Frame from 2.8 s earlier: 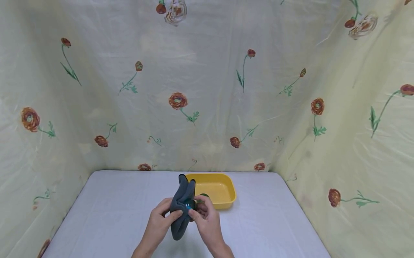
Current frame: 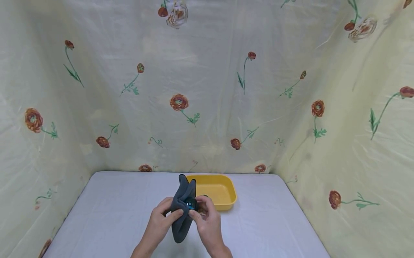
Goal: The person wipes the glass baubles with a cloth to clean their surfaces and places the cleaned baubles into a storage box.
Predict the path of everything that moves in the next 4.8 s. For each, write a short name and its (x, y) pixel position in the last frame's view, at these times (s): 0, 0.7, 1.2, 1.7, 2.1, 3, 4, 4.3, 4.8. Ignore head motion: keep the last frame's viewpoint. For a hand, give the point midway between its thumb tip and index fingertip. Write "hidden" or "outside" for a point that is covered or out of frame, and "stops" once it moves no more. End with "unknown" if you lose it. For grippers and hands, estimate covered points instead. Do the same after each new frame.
right hand: (201, 197) (203, 196) (202, 197) (200, 199) (197, 201) (196, 204) (204, 200) stops

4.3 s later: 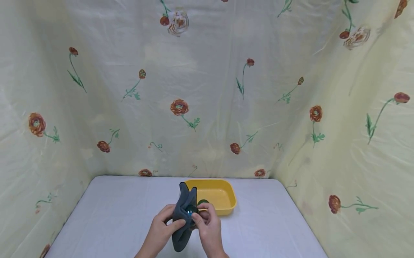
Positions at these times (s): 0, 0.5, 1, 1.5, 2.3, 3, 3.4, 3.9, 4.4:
right hand: (205, 201) (204, 201) (203, 204) (200, 207) (197, 209) (198, 205) stops

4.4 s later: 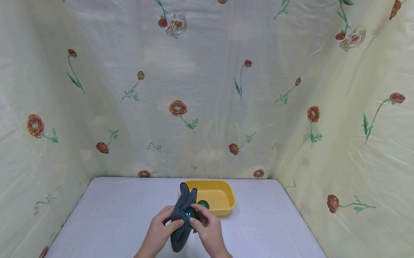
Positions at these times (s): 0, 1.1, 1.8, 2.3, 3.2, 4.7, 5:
right hand: (200, 204) (196, 215) (196, 209) (200, 206) (203, 204) (195, 212) (196, 210)

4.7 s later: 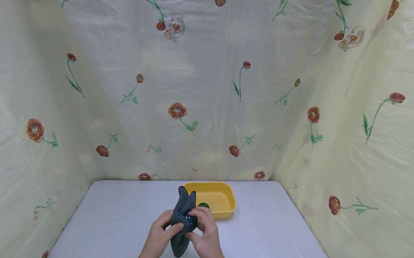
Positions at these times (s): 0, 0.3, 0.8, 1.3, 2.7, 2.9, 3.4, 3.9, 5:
right hand: (195, 214) (196, 213) (200, 207) (203, 203) (199, 208) (197, 211) (195, 215) (197, 213) (205, 207)

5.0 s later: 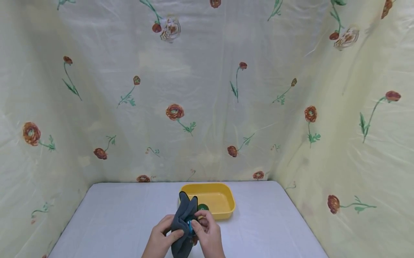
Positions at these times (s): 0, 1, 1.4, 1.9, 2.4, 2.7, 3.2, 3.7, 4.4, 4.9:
right hand: (203, 208) (199, 212) (195, 217) (194, 219) (196, 215) (198, 212) stops

